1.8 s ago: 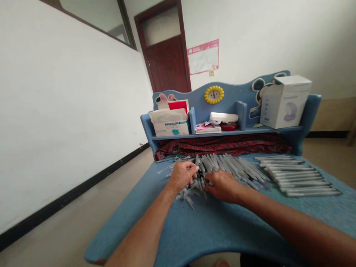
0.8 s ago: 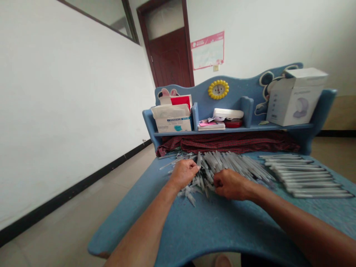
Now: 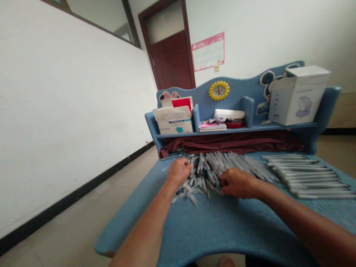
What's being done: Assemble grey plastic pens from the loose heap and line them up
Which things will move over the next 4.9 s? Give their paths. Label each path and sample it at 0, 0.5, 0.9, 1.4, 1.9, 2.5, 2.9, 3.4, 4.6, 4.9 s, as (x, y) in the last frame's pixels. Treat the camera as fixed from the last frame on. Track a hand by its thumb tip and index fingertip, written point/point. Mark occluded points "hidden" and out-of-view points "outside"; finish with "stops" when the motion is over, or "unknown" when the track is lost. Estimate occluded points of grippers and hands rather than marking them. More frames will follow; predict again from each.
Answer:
grey plastic pen barrel: hidden (200, 160) (198, 157) (208, 168) (202, 162) (193, 161) (187, 158) (184, 158) (188, 158) (188, 158)
thin pen ink refill: hidden hidden hidden hidden hidden hidden (217, 161) (215, 154) (212, 155) (211, 156)
left hand: (191, 166)/(191, 168) (202, 167)/(197, 170) (196, 162)/(194, 167) (202, 169)/(202, 173) (200, 161)/(198, 161) (191, 154)/(193, 159) (184, 155)/(185, 160) (179, 156)/(181, 160) (183, 155)/(185, 160) (182, 155)/(185, 160)
right hand: (226, 191)/(226, 193) (224, 174)/(227, 179) (223, 174)/(226, 178) (221, 163)/(219, 161) (216, 169)/(216, 175) (221, 179)/(219, 181) (222, 164)/(223, 168) (229, 153)/(230, 160) (227, 154)/(226, 158) (225, 155)/(225, 160)

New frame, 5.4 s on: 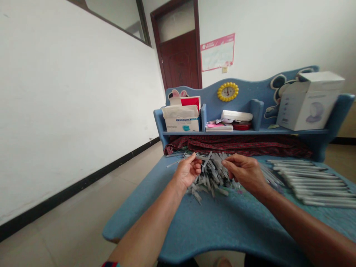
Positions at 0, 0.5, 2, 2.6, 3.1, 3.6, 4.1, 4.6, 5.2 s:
grey plastic pen barrel: (199, 157) (199, 156) (200, 159) (205, 182) (204, 185) (207, 186) (209, 178) (207, 173) (206, 168)
left hand: (196, 153)/(198, 158) (196, 154)/(197, 157) (202, 155)/(203, 160) (215, 174)/(211, 183) (217, 179)/(212, 186) (221, 180)/(215, 187) (217, 172)/(214, 181) (213, 164)/(211, 174) (208, 160)/(208, 167)
right hand: (222, 162)/(223, 167) (219, 185)/(224, 187) (220, 171)/(222, 171) (228, 164)/(226, 163) (231, 166)/(227, 165) (229, 170)/(224, 169) (229, 160)/(223, 158) (230, 183)/(228, 187) (225, 182)/(224, 186)

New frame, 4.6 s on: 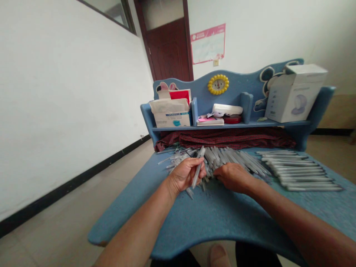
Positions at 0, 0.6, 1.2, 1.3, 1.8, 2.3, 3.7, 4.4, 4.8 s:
grey plastic pen barrel: (198, 168) (197, 164) (194, 159) stops
left hand: (204, 159)/(202, 170) (198, 155)/(199, 163) (194, 151)/(195, 158) (194, 151)/(195, 158) (195, 152)/(196, 157) (196, 151)/(196, 158) (194, 151)/(194, 156) stops
right hand: (221, 177)/(219, 181) (216, 177)/(215, 180) (204, 177)/(206, 173) (204, 176)/(207, 171) (203, 175)/(207, 171) (205, 175)/(206, 172) (203, 171)/(207, 169) (204, 170)/(206, 172) (204, 169)/(206, 173)

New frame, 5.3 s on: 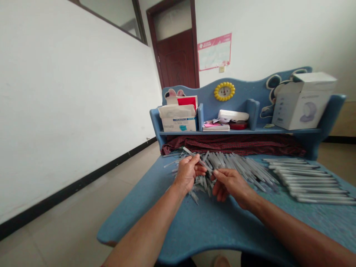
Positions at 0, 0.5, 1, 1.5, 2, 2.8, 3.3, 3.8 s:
grey plastic pen barrel: (199, 160) (199, 161) (200, 160) (201, 160) (204, 163) (202, 166) (203, 166) (213, 163)
left hand: (201, 155)/(200, 160) (201, 156)/(201, 160) (201, 156)/(201, 160) (202, 155)/(202, 160) (207, 158)/(208, 164) (198, 152)/(197, 160) (200, 153)/(199, 162) (205, 151)/(206, 158)
right hand: (211, 171)/(211, 179) (211, 173)/(214, 177) (214, 171)/(212, 179) (216, 171)/(215, 178) (213, 174)/(213, 177) (213, 175)/(215, 179) (212, 176)/(215, 179) (226, 169)/(225, 170)

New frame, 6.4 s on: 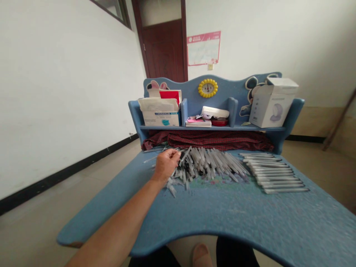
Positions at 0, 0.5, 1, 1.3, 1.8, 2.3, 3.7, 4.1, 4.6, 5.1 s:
grey plastic pen barrel: hidden hidden hidden hidden (182, 155) (183, 156) (173, 144) (164, 140) (169, 144) (174, 145)
thin pen ink refill: hidden hidden hidden hidden hidden hidden hidden hidden (181, 141) (186, 130)
left hand: (181, 154)/(180, 157) (177, 155)/(178, 154) (181, 158)/(181, 159) (185, 160)/(182, 162) (181, 162)/(180, 164) (179, 165)/(180, 166) (173, 150)/(175, 153) (166, 146)/(167, 146) (170, 152)/(171, 150) (173, 150)/(176, 153)

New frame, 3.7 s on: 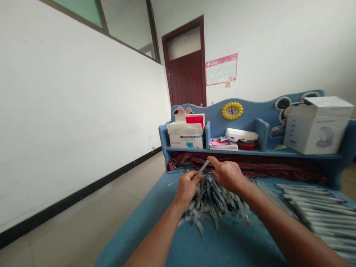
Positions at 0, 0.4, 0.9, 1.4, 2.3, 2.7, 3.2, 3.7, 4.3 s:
grey plastic pen barrel: (202, 168) (194, 164) (198, 168) (203, 170) (201, 170) (199, 168) (200, 170) stops
thin pen ink refill: hidden hidden (210, 165) (217, 157) (207, 174) hidden hidden hidden hidden
left hand: (202, 175)/(204, 178) (196, 171)/(196, 170) (199, 177)/(200, 175) (204, 176)/(205, 179) (202, 176)/(205, 178) (201, 174)/(203, 175) (202, 178)/(203, 177) (200, 173)/(204, 176) (199, 172)/(201, 182)
right hand: (215, 170)/(209, 159) (209, 187)/(207, 189) (216, 166)/(215, 170) (225, 148)/(227, 150) (210, 177)/(208, 176) (221, 197)/(211, 196) (220, 186)/(219, 185) (218, 188)/(218, 185) (213, 178)/(212, 178)

